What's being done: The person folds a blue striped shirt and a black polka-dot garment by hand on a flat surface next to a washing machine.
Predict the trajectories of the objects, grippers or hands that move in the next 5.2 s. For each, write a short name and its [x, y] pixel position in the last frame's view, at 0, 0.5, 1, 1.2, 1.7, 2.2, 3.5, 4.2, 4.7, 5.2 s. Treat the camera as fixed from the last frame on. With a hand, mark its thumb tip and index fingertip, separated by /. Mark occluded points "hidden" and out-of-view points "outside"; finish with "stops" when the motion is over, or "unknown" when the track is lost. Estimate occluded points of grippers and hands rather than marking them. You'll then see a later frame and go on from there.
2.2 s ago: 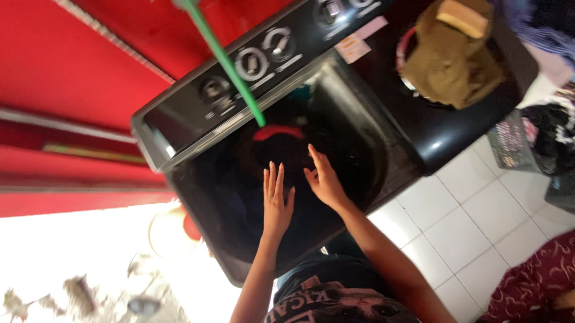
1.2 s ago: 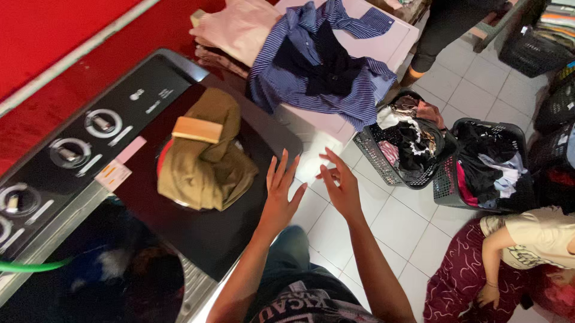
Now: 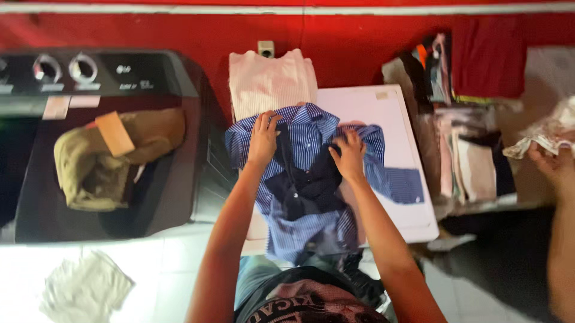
blue striped shirt with dark navy panel: [307, 178] [308, 173] [304, 175] [308, 171] [328, 138] [321, 131] [335, 180] [325, 192] [338, 191] [487, 161]
left hand: [278, 134]/[279, 117] [241, 116]/[241, 115] [233, 124]/[230, 125] [256, 116]/[248, 116] [266, 65]/[258, 64] [238, 77]/[259, 51] [274, 97]/[269, 103] [275, 146]/[275, 134] [310, 102]/[314, 98] [413, 30]/[426, 18]
right hand: [332, 148]/[339, 135] [369, 132]/[368, 130] [397, 161]/[395, 151] [389, 133]/[392, 126] [451, 73]/[447, 78] [446, 132]/[440, 116] [431, 136]/[427, 111] [397, 169]/[397, 161] [431, 172]/[429, 175] outside

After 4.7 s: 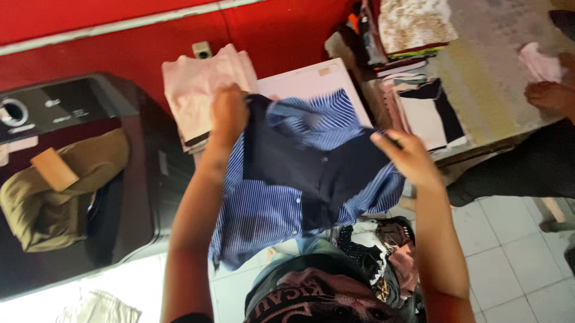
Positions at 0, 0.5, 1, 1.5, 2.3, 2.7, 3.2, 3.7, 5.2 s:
blue striped shirt with dark navy panel: [301, 179] [421, 114] [320, 139] [300, 141] [302, 145] [304, 148] [304, 152] [299, 153] [293, 156]
left hand: [246, 101]/[250, 96] [307, 7]/outside [232, 123]/[238, 114] [213, 131]/[221, 129] [238, 175]/[228, 160] [248, 188]/[237, 173] [267, 223]/[265, 211] [258, 221]/[259, 209] [253, 228]/[247, 224]
right hand: [376, 139]/[378, 142] [545, 145]/[554, 145] [294, 210]/[296, 202] [253, 227]/[253, 219] [253, 194]/[251, 173] [288, 172]/[290, 154] [286, 239]/[292, 227] [275, 229]/[286, 219] [360, 173]/[357, 161]

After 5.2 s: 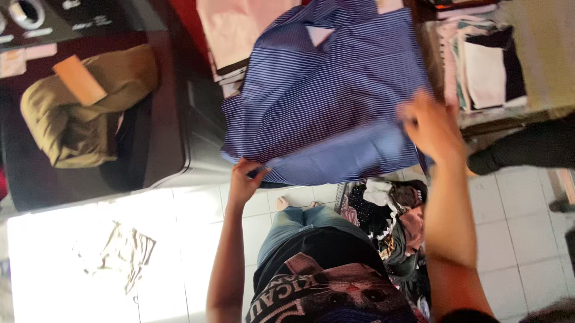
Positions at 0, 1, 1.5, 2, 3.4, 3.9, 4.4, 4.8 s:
blue striped shirt with dark navy panel: [328, 99] [331, 101] [330, 97] [330, 95] [342, 90] [346, 88] [343, 88] [341, 90]
left hand: [270, 173]/[264, 167] [232, 148]/[233, 152] [236, 147]/[232, 156] [225, 154]/[230, 157] [269, 169]/[261, 155] [252, 160]/[260, 152] [258, 153]/[253, 154] [254, 152]/[250, 155]
right hand: [402, 128]/[402, 114] [401, 161]/[400, 149] [431, 122]/[427, 119] [433, 129]/[441, 126] [368, 146]/[366, 143] [361, 163]/[360, 158] [361, 172]/[355, 148] [373, 134]/[368, 141]

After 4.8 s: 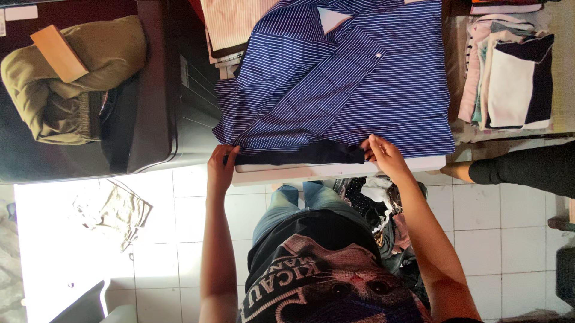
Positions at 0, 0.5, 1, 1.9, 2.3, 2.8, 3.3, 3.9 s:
left hand: [237, 148]/[234, 150] [241, 154]/[229, 144] [234, 151]/[222, 155] [264, 154]/[239, 133] [253, 150]/[237, 132] [247, 151]/[243, 137] [256, 152]/[240, 133] [251, 150]/[245, 141]
right hand: [367, 140]/[361, 146] [361, 145]/[363, 145] [361, 139]/[372, 125] [350, 52]/[339, 39] [360, 45]/[354, 42] [358, 60]/[347, 48] [355, 36]/[358, 28] [401, 122]/[408, 110]

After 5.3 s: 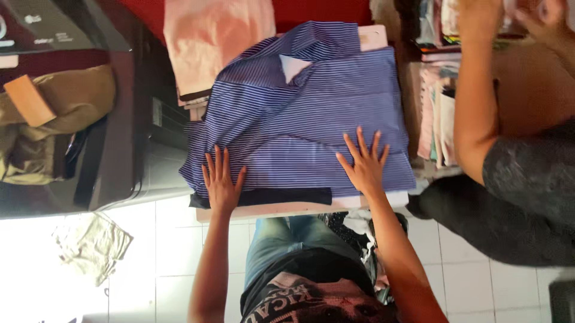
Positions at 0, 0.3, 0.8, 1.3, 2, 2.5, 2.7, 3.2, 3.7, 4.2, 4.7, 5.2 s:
blue striped shirt with dark navy panel: [301, 130] [299, 126] [303, 134] [303, 139] [302, 143] [298, 150] [307, 155] [311, 151] stops
left hand: [244, 168]/[223, 149] [243, 172]/[221, 152] [224, 113]/[215, 106] [205, 115]/[204, 109] [207, 123]/[206, 114] [209, 128]/[208, 114] [208, 124]/[205, 109] [224, 125]/[208, 112] [218, 128]/[212, 110] [222, 123]/[216, 109] [219, 131]/[210, 111] [220, 125]/[211, 109]
right hand: [337, 157]/[345, 135] [337, 157]/[345, 136] [345, 72]/[338, 54] [362, 120]/[362, 113] [328, 66]/[328, 53] [337, 163]/[322, 155] [309, 183]/[297, 174] [359, 114]/[367, 99] [389, 119]/[404, 121] [391, 111]/[404, 106] [392, 122]/[407, 108] [290, 101]/[289, 95]

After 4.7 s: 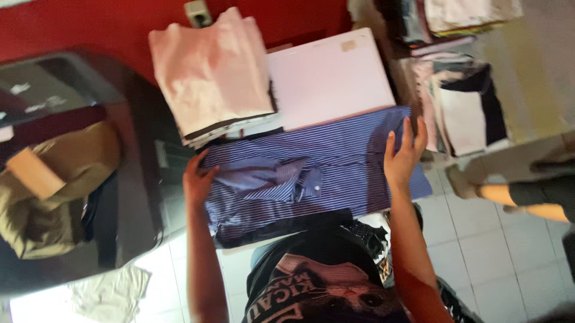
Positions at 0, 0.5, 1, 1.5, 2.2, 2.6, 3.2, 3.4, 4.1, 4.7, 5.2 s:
blue striped shirt with dark navy panel: [310, 175] [313, 174] [309, 175] [310, 175] [314, 180] [314, 188] [308, 189] [307, 188] [310, 183] [309, 177] [312, 183]
left hand: [220, 168]/[208, 150] [221, 161]/[210, 146] [210, 159]/[205, 151] [204, 161]/[199, 148] [238, 165]/[232, 148] [217, 182]/[221, 165] [262, 212]/[263, 203] [254, 222]/[258, 217] [252, 203]/[246, 198] [249, 179]/[238, 169] [250, 176]/[232, 158]
right hand: [391, 138]/[404, 124] [287, 132]/[285, 126] [280, 135]/[283, 130] [299, 140]/[288, 134] [285, 143]/[276, 134] [305, 168]/[301, 157] [319, 190]/[320, 184] [316, 207]/[320, 192] [366, 171]/[372, 158] [361, 156]/[369, 149] [350, 156]/[367, 138]

